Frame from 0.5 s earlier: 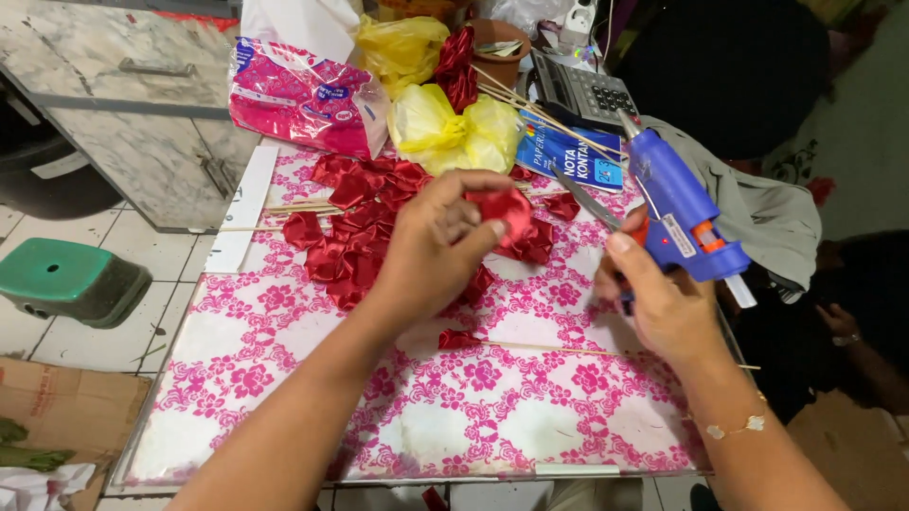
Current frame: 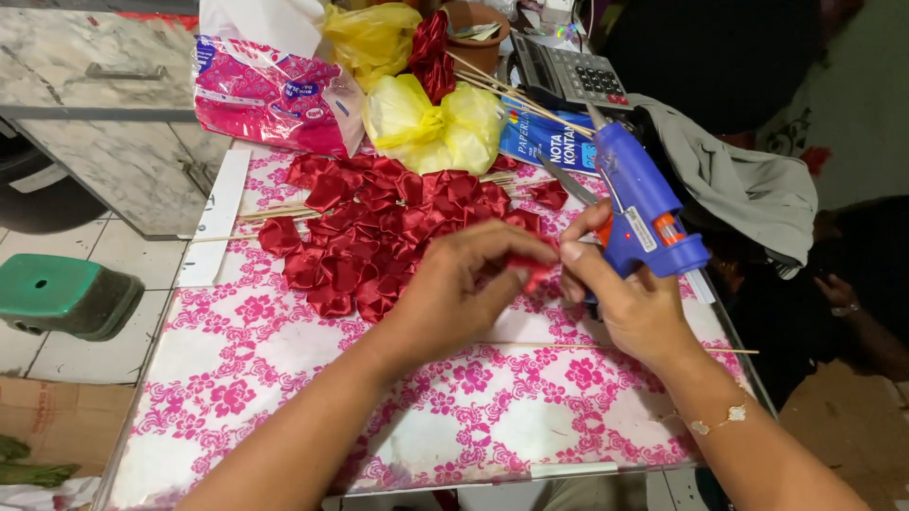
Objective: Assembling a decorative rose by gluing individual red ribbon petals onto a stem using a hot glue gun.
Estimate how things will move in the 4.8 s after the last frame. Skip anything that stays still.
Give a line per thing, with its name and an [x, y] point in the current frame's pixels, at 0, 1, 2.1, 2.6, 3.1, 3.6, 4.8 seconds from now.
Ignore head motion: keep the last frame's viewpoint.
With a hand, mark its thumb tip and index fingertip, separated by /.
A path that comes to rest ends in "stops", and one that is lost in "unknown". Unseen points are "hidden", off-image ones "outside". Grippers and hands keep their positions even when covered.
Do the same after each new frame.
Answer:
blue hot glue gun: [641, 199] [554, 254] [566, 248] [575, 238] [581, 231] [564, 249] [575, 240]
red satin ribbon petal: [534, 265] [470, 197] [471, 196] [473, 196] [477, 204] [472, 195] [475, 202]
left hand: [522, 276]/[549, 255] [443, 218]/[484, 163] [441, 218]/[478, 163] [443, 222]/[483, 167] [446, 226]/[489, 171] [444, 218]/[478, 162] [448, 222]/[488, 168]
right hand: [565, 249]/[576, 230] [545, 281]/[551, 281] [549, 275]/[543, 243] [562, 267]/[571, 264] [584, 281]/[569, 258] [547, 278]/[563, 263] [559, 266]/[571, 249]

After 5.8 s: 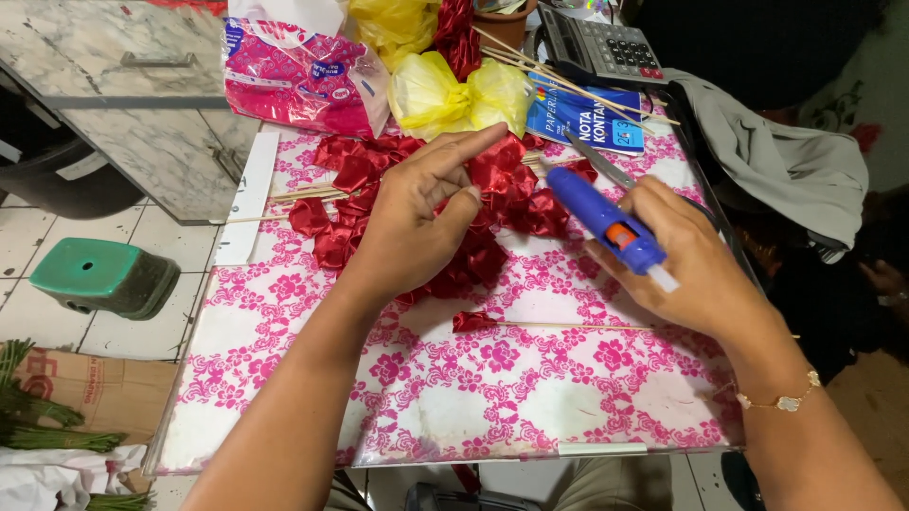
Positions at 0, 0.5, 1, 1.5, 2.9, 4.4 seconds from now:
blue hot glue gun: [599, 217] [617, 243] [588, 253] stops
red satin ribbon petal: [497, 165] [471, 145] [461, 136] [500, 158] [535, 180] [542, 199]
wooden stem with red ribbon rosebud: [474, 322] [474, 322] [471, 324] [523, 220] [547, 182] [544, 204]
left hand: [471, 194]/[505, 127] [454, 181]/[473, 106] [444, 172]/[463, 97] [482, 190]/[500, 104] [517, 209]/[536, 118] [520, 211]/[541, 131]
right hand: [597, 253]/[628, 240] [639, 276]/[652, 245] [520, 335]/[518, 329] [590, 236]/[598, 235] [588, 207]/[600, 207] [582, 228]/[594, 226]

